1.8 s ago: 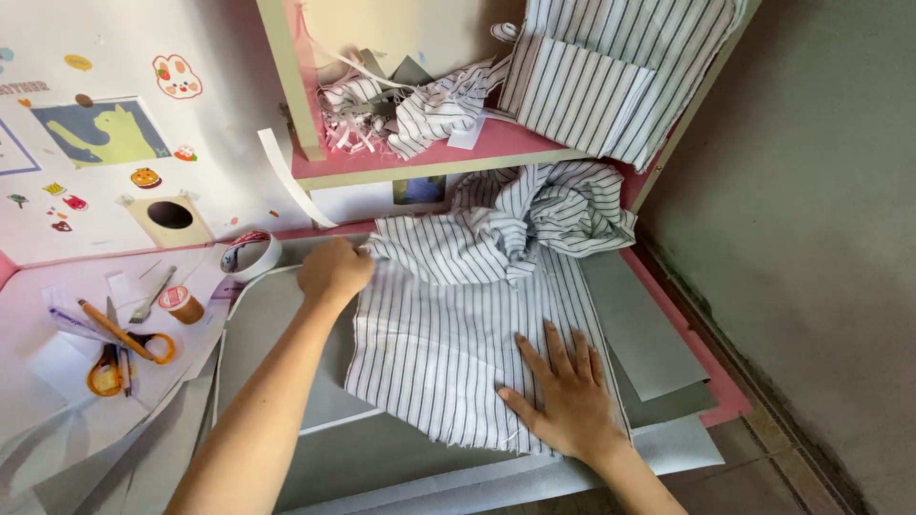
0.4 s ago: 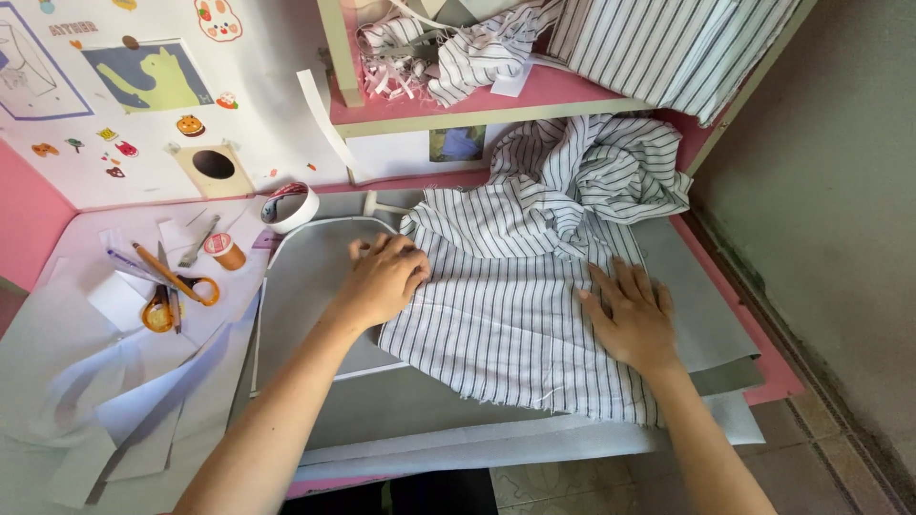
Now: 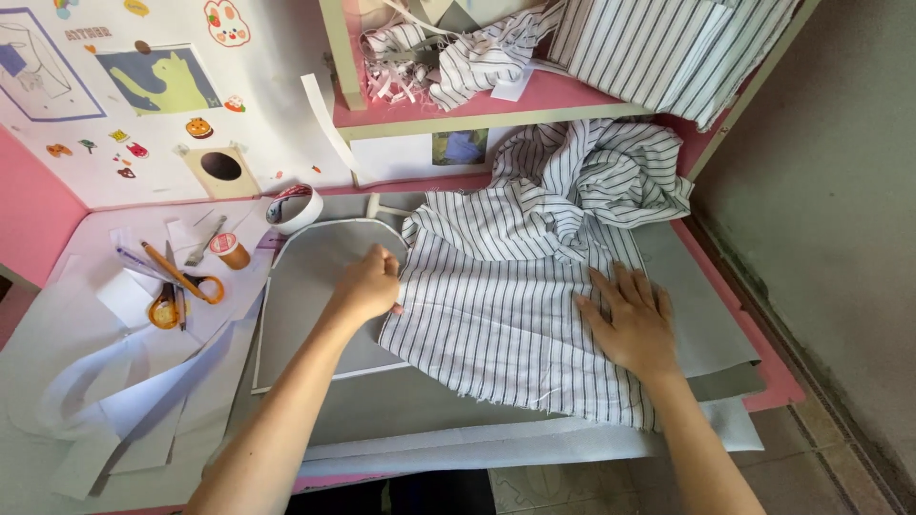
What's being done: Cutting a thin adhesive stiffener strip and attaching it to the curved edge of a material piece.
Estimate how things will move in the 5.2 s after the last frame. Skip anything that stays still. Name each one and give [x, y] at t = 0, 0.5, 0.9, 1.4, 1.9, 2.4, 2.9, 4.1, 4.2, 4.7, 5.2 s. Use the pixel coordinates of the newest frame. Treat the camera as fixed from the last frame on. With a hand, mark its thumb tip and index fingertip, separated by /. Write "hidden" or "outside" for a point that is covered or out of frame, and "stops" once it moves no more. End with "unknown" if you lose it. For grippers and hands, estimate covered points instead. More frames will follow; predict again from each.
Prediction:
striped fabric length: [522, 272] [560, 253] [532, 270] [522, 269] stops
small glue tube with yellow cap: hidden [441, 288] [416, 276] [386, 261] [288, 258] [200, 256] stops
translucent pink ruler: [272, 240] [272, 240] [272, 240] [272, 240] [272, 240] [272, 240] [272, 240] [144, 206] [148, 207] [171, 212] [171, 212]
beige T-shaped stick tool: [389, 210] [389, 210] [389, 210] [389, 210] [389, 210] [389, 210] hidden [231, 182] [228, 190] [254, 183] [223, 192]
left hand: [396, 267]/[397, 271] [536, 353]/[546, 324] [410, 288]/[417, 296] [374, 251]/[380, 256] [182, 242]/[197, 244] [412, 238]/[407, 207] [422, 251]/[412, 235] [236, 189]/[249, 178] [238, 198]/[244, 188] [258, 188]/[245, 153] [498, 431]/[534, 372]
right hand: [578, 295]/[591, 273] [580, 298]/[593, 272] [579, 298]/[591, 275] [575, 295]/[591, 274] [582, 300]/[589, 273] [581, 299]/[590, 271] [581, 299]/[590, 271] [580, 300]/[590, 272] [581, 299]/[588, 272] [581, 301]/[589, 271] [588, 328]/[596, 287]

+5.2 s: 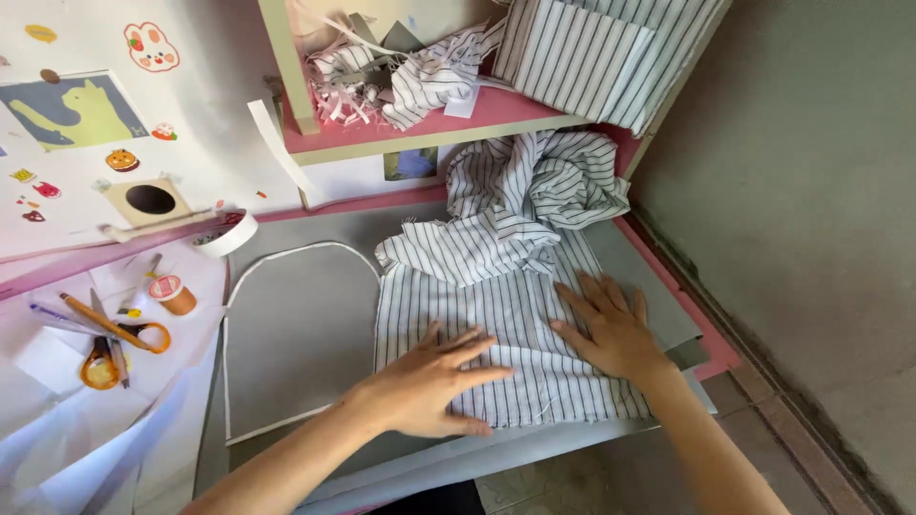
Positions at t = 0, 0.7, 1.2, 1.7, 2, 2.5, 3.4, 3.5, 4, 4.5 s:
striped fabric length: [494, 286] [512, 294] [528, 280] [545, 246] [558, 205] [550, 229] [546, 179] [550, 176] [542, 200] [549, 201]
left hand: [492, 437]/[517, 374] [514, 402]/[537, 397] [455, 303]/[460, 300] [497, 226]/[479, 255] [480, 177]/[500, 148] [448, 165]/[442, 169] [543, 175]/[519, 96] [539, 173]/[517, 96] [522, 196]/[494, 130] [526, 197]/[495, 123]
right hand: [557, 324]/[558, 284] [684, 470]/[679, 430] [690, 330]/[664, 310] [756, 303]/[715, 294] [779, 262]/[761, 236] [707, 207]/[702, 215] [455, 301]/[453, 269] [467, 281]/[468, 259] [688, 332]/[745, 355] [633, 367]/[654, 329]

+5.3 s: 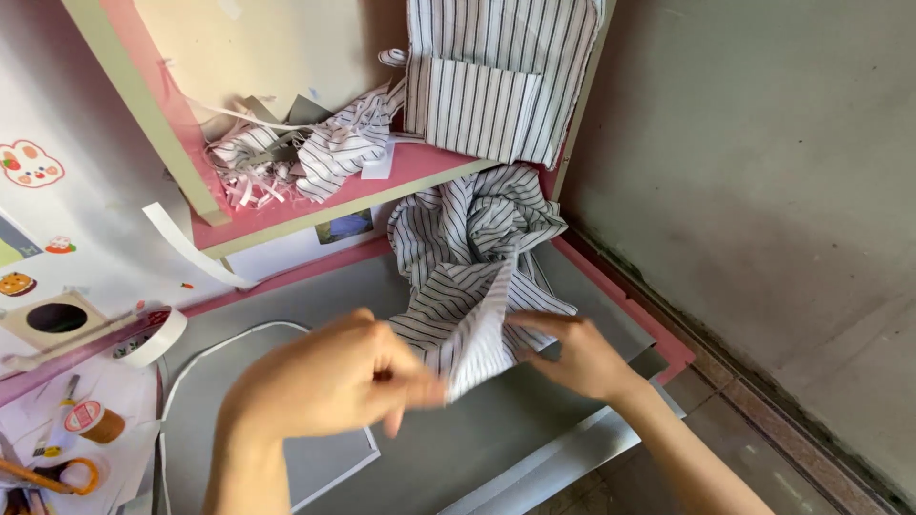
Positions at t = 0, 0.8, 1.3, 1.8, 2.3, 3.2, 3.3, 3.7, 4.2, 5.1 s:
striped fabric length: [472, 279] [469, 311] [471, 316] [469, 319] [461, 314] [472, 303] stops
left hand: [459, 394]/[398, 433] [465, 312]/[465, 291] [487, 373]/[493, 327] [498, 468]/[500, 403] [493, 444]/[487, 383] [496, 384]/[494, 333] [488, 424]/[471, 355] [472, 474]/[453, 367] [222, 414]/[220, 369] [196, 406]/[189, 372]
right hand: [523, 356]/[505, 320] [558, 393]/[541, 346] [555, 371]/[532, 344] [523, 347]/[521, 301] [474, 292]/[482, 267] [569, 392]/[548, 353] [568, 414]/[556, 357] [571, 429]/[580, 348] [474, 374]/[471, 339] [295, 390]/[307, 324]

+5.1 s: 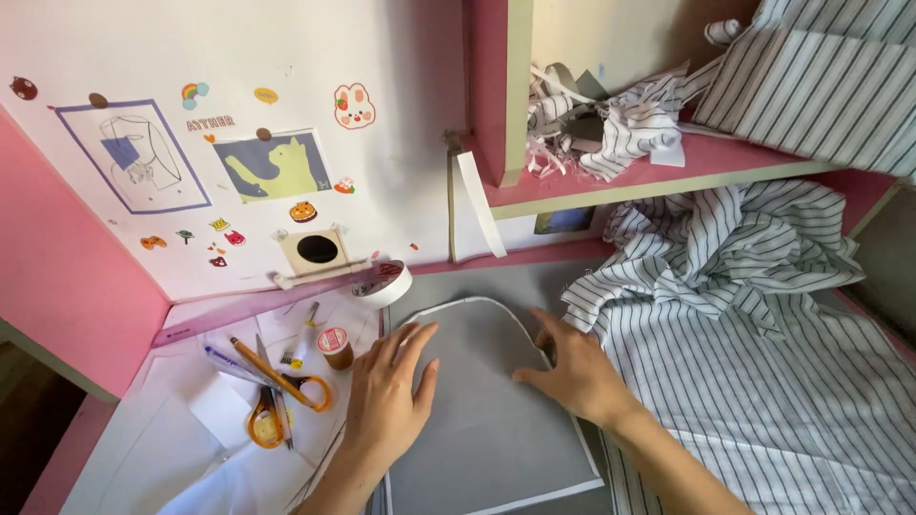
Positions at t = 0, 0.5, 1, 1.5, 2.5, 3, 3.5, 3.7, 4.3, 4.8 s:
gray arched panel with white edging: [479, 412] [465, 424] [460, 440] [449, 430] [454, 432] [455, 434] [454, 425] [455, 424] [463, 427] [453, 425]
left hand: [430, 362]/[432, 327] [533, 431]/[501, 357] [475, 385]/[449, 362] [479, 390]/[485, 380] [474, 396]/[487, 391] [474, 393]/[485, 390] [330, 325]/[334, 353] [359, 329]/[365, 349] [439, 375]/[443, 371] [479, 392]/[484, 372]
right hand: [515, 376]/[531, 310] [514, 350]/[515, 361] [496, 385]/[487, 368] [495, 380]/[483, 377] [496, 392]/[487, 393] [494, 395]/[487, 396] [526, 389]/[526, 385] [528, 378]/[511, 350] [506, 385]/[494, 362] [491, 406]/[495, 393]

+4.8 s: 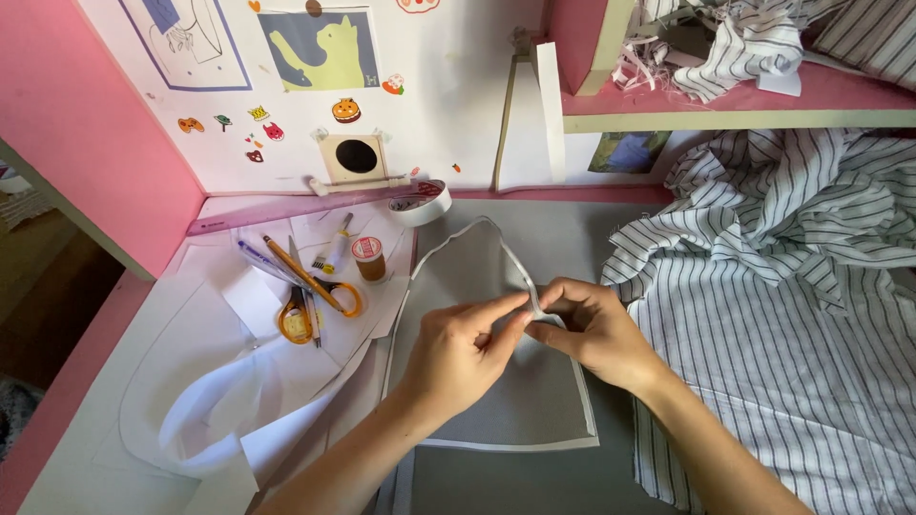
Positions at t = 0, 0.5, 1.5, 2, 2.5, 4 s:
gray arched panel with white edging: [490, 346] [486, 344] [486, 345] [486, 345] [481, 344] [482, 368]
left hand: [520, 317]/[529, 298] [525, 328]/[529, 308] [520, 332]/[531, 313] [515, 330]/[529, 316] [509, 324]/[519, 308] [499, 321]/[517, 296]
right hand: [527, 335]/[534, 323] [528, 338]/[527, 329] [530, 342]/[522, 329] [528, 342]/[520, 330] [525, 323]/[505, 313] [521, 335]/[507, 327]

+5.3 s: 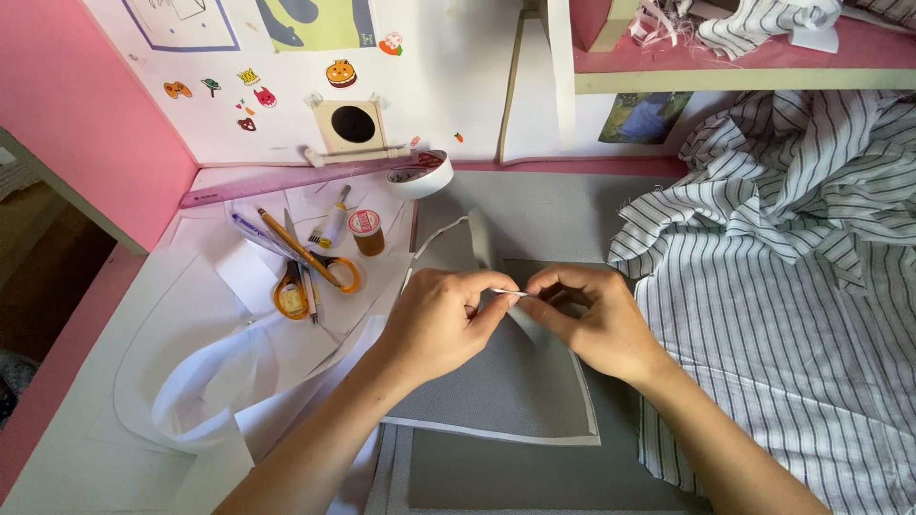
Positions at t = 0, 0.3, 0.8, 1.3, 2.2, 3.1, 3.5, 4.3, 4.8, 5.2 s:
gray arched panel with white edging: [490, 351] [491, 350] [491, 346] [497, 340] [491, 340] [513, 339] [514, 349] [510, 380] stops
thin white tape backing strip: hidden hidden [503, 282] [526, 288] [498, 265] [357, 277] [424, 261] [474, 284] [491, 292] [483, 286]
left hand: [505, 296]/[512, 291] [503, 295]/[514, 292] [502, 285]/[510, 278] [516, 298]/[526, 292] [480, 268]/[489, 265] [337, 200]/[336, 211] [463, 258]/[453, 226] [502, 273]/[509, 268] [521, 292]/[531, 280] [517, 290]/[525, 281]
right hand: [524, 306]/[519, 298] [527, 301]/[518, 299] [528, 307]/[519, 291] [534, 306]/[524, 290] [539, 308]/[525, 287] [566, 339]/[587, 251] [553, 300]/[561, 233] [549, 297]/[538, 272] [538, 302]/[521, 287] [539, 301]/[522, 289]

